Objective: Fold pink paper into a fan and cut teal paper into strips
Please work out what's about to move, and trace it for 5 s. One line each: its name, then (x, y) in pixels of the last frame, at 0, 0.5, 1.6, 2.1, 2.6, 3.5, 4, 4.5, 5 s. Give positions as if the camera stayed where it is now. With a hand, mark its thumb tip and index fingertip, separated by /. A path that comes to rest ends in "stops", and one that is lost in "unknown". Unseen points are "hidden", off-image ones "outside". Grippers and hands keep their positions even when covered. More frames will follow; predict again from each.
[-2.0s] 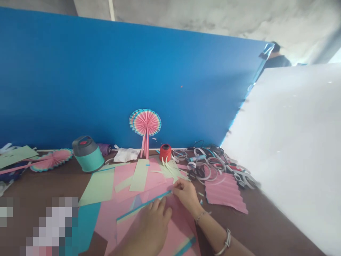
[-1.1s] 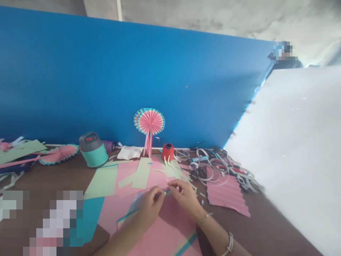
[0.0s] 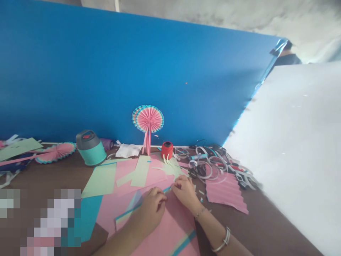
pink paper sheet with teal borders: (166, 228) (166, 227) (167, 228) (165, 225) (160, 218) (162, 213) (166, 209) (167, 207) (166, 205)
black-handled scissors: (200, 169) (200, 169) (200, 169) (200, 169) (200, 169) (200, 169) (199, 170) (194, 174) (195, 168)
left hand: (161, 202)/(168, 204) (160, 202)/(168, 204) (160, 203)/(168, 203) (160, 200)/(166, 201) (154, 197)/(157, 186) (154, 191)/(158, 188) (156, 189)/(157, 186) (156, 186)/(156, 183) (154, 183)/(154, 180)
right hand: (175, 186)/(175, 193) (176, 186)/(175, 194) (175, 186)/(175, 188) (174, 186)/(174, 189) (174, 189)/(171, 186) (171, 181)/(172, 188) (198, 175)/(195, 168) (195, 178)/(193, 171) (197, 172)/(195, 164)

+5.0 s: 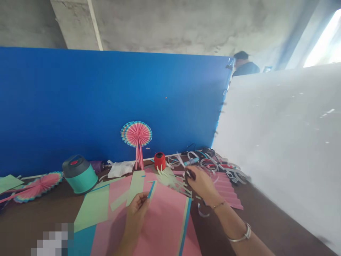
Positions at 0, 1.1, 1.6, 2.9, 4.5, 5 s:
pink paper sheet with teal borders: (165, 219) hidden (166, 220) (168, 221) (163, 232) (162, 232)
black-handled scissors: (189, 174) (175, 186) (175, 187) (176, 188) (162, 195) (161, 196)
right hand: (191, 177)/(188, 170) (178, 194)/(172, 188) (178, 195)/(172, 190) (181, 195)/(173, 191) (172, 199)/(162, 191) (169, 202)/(160, 193)

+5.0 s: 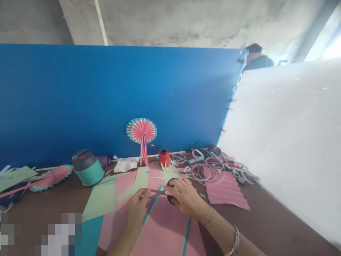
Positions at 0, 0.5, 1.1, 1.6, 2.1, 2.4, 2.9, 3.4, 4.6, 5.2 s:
pink paper sheet with teal borders: (166, 227) (168, 223) (168, 223) (168, 223) (169, 183) (172, 169) (169, 171) (160, 174) (161, 181) (161, 189)
black-handled scissors: (166, 192) (184, 174) (195, 171) stops
left hand: (152, 188)/(153, 195) (148, 188)/(146, 192) (147, 188)/(147, 192) (143, 186)/(143, 200) (133, 186)/(138, 183) (147, 186)/(141, 180) (146, 186)/(148, 189) unknown
right hand: (173, 198)/(164, 189) (188, 178)/(183, 169) (198, 173)/(198, 168) (179, 201)/(177, 194) (190, 169)/(190, 172) (193, 169)/(194, 170) (190, 170)/(192, 171) (183, 175)/(184, 175) (173, 197)/(169, 199) (180, 210)/(176, 208)

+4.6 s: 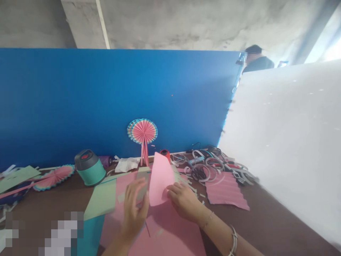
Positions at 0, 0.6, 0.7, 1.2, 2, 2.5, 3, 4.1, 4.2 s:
pink paper sheet with teal borders: (161, 181) (161, 189) (161, 190) (161, 190) (161, 189) (161, 187) (161, 186) (161, 190) (161, 190)
left hand: (146, 193)/(147, 184) (153, 215)/(155, 215) (152, 216)/(154, 218) (151, 215)/(151, 220) (148, 208)/(151, 214) (147, 205)/(150, 209) (147, 205)/(150, 209) (158, 219)/(169, 206) (161, 218)/(171, 204)
right hand: (173, 197)/(169, 199) (180, 210)/(176, 208) (181, 209)/(179, 212) (183, 212)/(180, 212) (191, 212)/(178, 205) (182, 203)/(177, 201) (180, 197)/(181, 205) (177, 204)/(178, 211) (177, 205)/(177, 213)

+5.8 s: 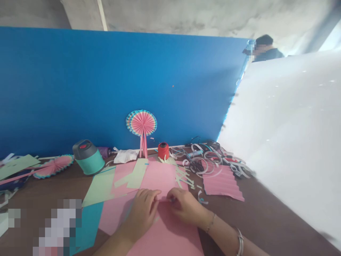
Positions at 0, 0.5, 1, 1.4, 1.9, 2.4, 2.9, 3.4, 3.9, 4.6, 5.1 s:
pink paper sheet with teal borders: (159, 181) (160, 182) (161, 182) (161, 182) (161, 182) (161, 182) (161, 182) (161, 181) (161, 181) (160, 175) (152, 178)
left hand: (155, 201)/(161, 196) (151, 204)/(152, 207) (149, 204)/(149, 210) (148, 201)/(146, 206) (148, 198)/(144, 205) (146, 197)/(144, 205) (149, 202)/(160, 198) (148, 205)/(161, 205) (142, 204)/(157, 204) (145, 193)/(146, 199) (143, 190)/(142, 196)
right hand: (175, 207)/(169, 202) (177, 197)/(176, 200) (181, 197)/(180, 202) (184, 198)/(184, 202) (185, 198)/(188, 201) (186, 199)/(187, 200) (185, 199)/(177, 195) (186, 202)/(179, 207) (184, 202)/(179, 205) (182, 191)/(179, 193) (172, 207)/(163, 203)

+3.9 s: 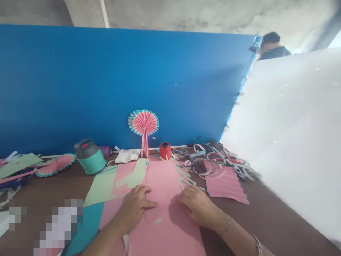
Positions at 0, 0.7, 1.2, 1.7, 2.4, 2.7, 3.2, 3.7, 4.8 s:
pink paper sheet with teal borders: (163, 182) (162, 175) (153, 178) (161, 183) stops
left hand: (143, 205)/(159, 205) (147, 194)/(147, 200) (144, 191)/(143, 197) (151, 201)/(156, 203) (152, 206)/(152, 212) (147, 206)/(147, 211) (142, 210)/(145, 211) (141, 205)/(141, 211) (140, 204)/(140, 209)
right hand: (186, 203)/(181, 207) (184, 193)/(181, 195) (174, 209)/(165, 205) (177, 207)/(175, 200) (180, 201)/(178, 204) (179, 198)/(180, 203) (179, 198)/(183, 203) (178, 196)/(184, 204) (181, 198)/(183, 203)

